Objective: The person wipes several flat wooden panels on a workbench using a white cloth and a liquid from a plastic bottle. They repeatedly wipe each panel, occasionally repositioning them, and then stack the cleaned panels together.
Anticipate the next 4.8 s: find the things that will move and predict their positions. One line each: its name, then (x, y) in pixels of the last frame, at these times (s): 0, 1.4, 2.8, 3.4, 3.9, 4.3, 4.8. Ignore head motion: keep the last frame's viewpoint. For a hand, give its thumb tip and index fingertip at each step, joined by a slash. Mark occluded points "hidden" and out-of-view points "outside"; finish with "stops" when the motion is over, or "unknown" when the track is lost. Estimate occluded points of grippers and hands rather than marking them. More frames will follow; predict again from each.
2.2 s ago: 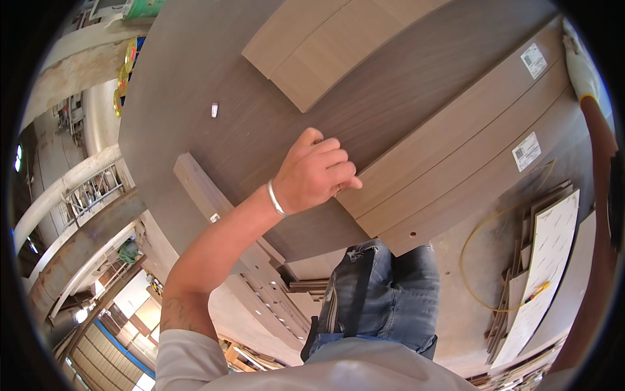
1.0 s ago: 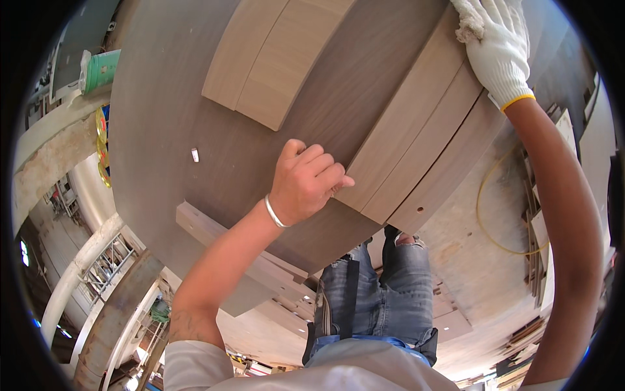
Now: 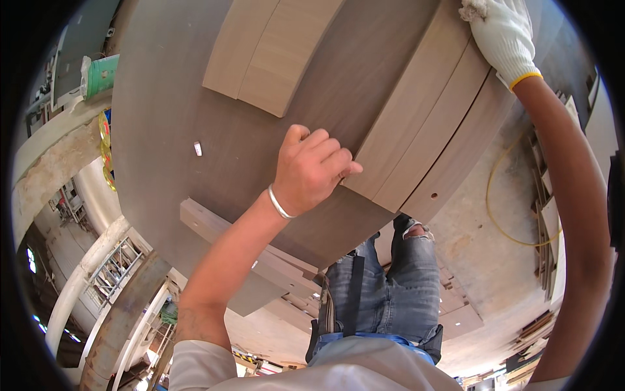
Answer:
white cloth: (475, 10) outside (440, 21) hidden hidden hidden hidden
long narrow wooden panel: (422, 80) (422, 80) (411, 14) outside stops
small metal scraper blade: hidden (338, 190) (353, 173) (437, 49) outside outside outside
left hand: (359, 162)/(339, 163) (336, 188)/(338, 176) (363, 172)/(307, 149) (434, 52)/(409, 23) outside outside outside
right hand: (473, 1)/outside (473, 3)/outside (470, 73)/(449, 31) unknown

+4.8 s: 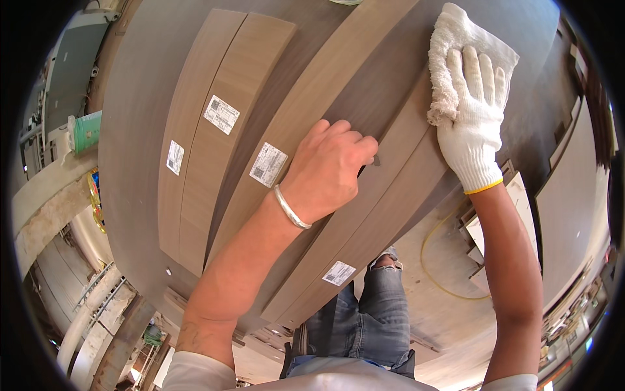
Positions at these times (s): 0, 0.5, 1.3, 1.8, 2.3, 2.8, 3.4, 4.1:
white cloth: (469, 57) (467, 53) (456, 49) (494, 48) (488, 25) outside (429, 13) (348, 50)
clear plastic bottle with green cap: (346, 2) (346, 2) (346, 2) (346, 2) outside outside outside outside
long narrow wooden panel: (283, 139) (283, 139) (326, 165) (328, 175) stops
small metal scraper blade: (371, 162) (263, 207) (159, 232) stops
left hand: (350, 159)/(359, 161) (253, 210)/(253, 208) (328, 220)/(296, 187) (329, 158)/(280, 119) outside outside (402, 194)/(362, 174) (347, 238)/(314, 229)
right hand: (449, 96)/(452, 50) (446, 97)/(453, 50) (434, 96)/(443, 51) (540, 68)/(508, 47) (520, 30)/(481, 21) unknown

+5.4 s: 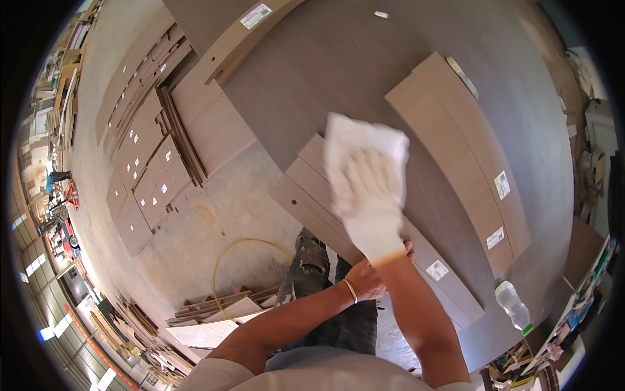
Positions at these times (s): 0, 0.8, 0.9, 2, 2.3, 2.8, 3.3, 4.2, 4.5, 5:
white cloth: (365, 156) (317, 120) (324, 122) (311, 149) (296, 169) (360, 191) (319, 228) (410, 288) (404, 285) (451, 321)
left hand: (397, 281)/(408, 258) (393, 277)/(408, 257) (392, 276)/(407, 255) (407, 273)/(418, 247) (410, 276)/(423, 252) (411, 279)/(425, 251) (410, 274)/(420, 249) (333, 147)/(342, 122) (333, 145)/(345, 120) (332, 142)/(349, 116)
right hand: (350, 204)/(357, 169) (312, 165)/(321, 140) (300, 153)/(310, 123) (302, 185)/(296, 172) (310, 182)/(306, 166) (346, 224)/(345, 196) (331, 262)/(318, 247) (380, 293)/(391, 280) (387, 286)/(407, 275) (432, 306)/(448, 302)

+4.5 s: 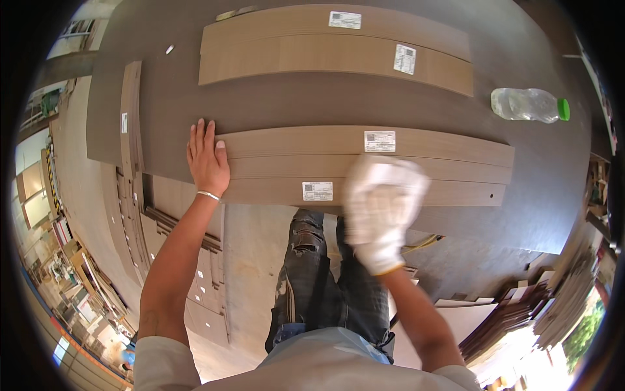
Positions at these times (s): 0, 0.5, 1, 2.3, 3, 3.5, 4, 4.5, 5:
white cloth: (386, 191) (485, 187) (480, 144) (419, 268) (421, 277) (417, 274) (416, 276) (411, 267) (442, 273)
long narrow wooden panel: (356, 140) (356, 140) (356, 140) (356, 140) (356, 140) (399, 110) (423, 152) (556, 227) (556, 227)
long narrow wooden panel: (337, 166) (337, 166) (337, 166) (337, 166) (371, 125) (386, 156) stops
long narrow wooden panel with holes: (334, 192) (334, 192) (334, 192) (358, 186) (376, 177) stops
left hand: (218, 142)/(211, 121) (217, 140)/(210, 116) (213, 140)/(206, 119) (343, 202)/(365, 184) (350, 140)/(352, 120) (356, 127)/(359, 107) (339, 112)/(349, 100) (358, 166)/(348, 128) (346, 144)/(348, 108)
right hand: (373, 206)/(376, 179) (450, 189)/(461, 170) (454, 151)/(462, 134) (410, 286)/(414, 279) (420, 287)/(420, 279) (421, 283)/(418, 278) (413, 283)/(412, 280) (410, 277)/(410, 271) (449, 297)/(445, 275)

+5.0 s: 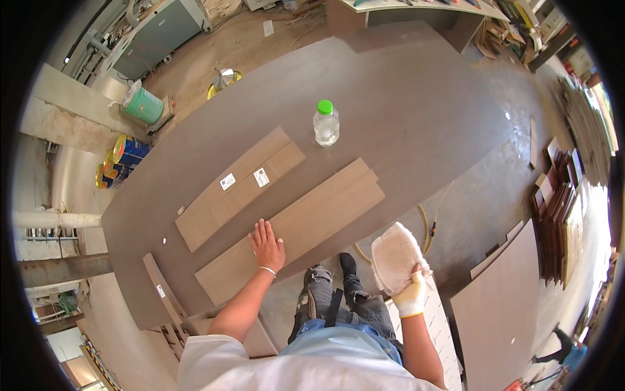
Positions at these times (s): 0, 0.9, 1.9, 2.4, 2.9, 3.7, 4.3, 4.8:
white cloth: (397, 257) (386, 267) (401, 264) (389, 212) (366, 181) (370, 215) (325, 188) (373, 161)
clear plastic bottle with green cap: (326, 124) (326, 124) (326, 124) (361, 158) (315, 132) (322, 131) stops
left hand: (280, 238)/(265, 220) (329, 177)/(327, 177) (317, 158)/(302, 133) (355, 159)/(364, 155) (309, 136)/(316, 134) (291, 198)/(281, 178) (269, 256)/(252, 239) (268, 256)/(251, 238)
right hand: (417, 266)/(407, 256) (394, 275)/(395, 266) (412, 273)/(406, 263) (405, 222)/(394, 209) (387, 189)/(372, 176) (358, 237)/(358, 229) (330, 201)/(326, 184) (361, 183)/(362, 164)

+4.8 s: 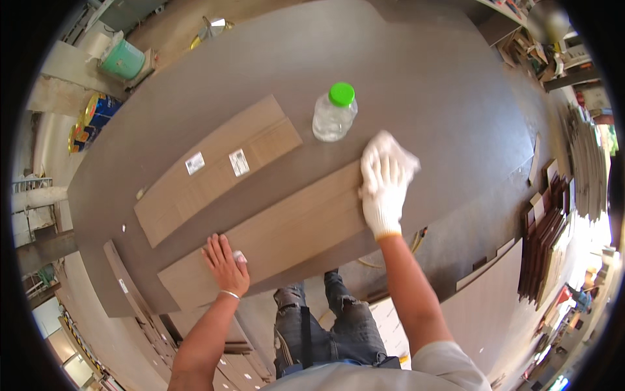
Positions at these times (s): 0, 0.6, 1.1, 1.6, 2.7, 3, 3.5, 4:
white cloth: (389, 159) (389, 144) (366, 176) (299, 237) (387, 157) (386, 196) (379, 161) (334, 207)
left hand: (241, 257)/(222, 235) (241, 259)/(221, 236) (239, 256)/(225, 233) (236, 258)/(224, 233) (299, 236)/(281, 208) (313, 232)/(296, 203) (313, 236)/(296, 206) (311, 241)/(294, 206)
right hand: (368, 185)/(373, 161) (369, 171)/(373, 149) (331, 213)/(328, 197) (309, 249)/(310, 233) (365, 179)/(374, 153) (368, 215)/(374, 193) (360, 193)/(367, 171) (334, 221)/(336, 200)

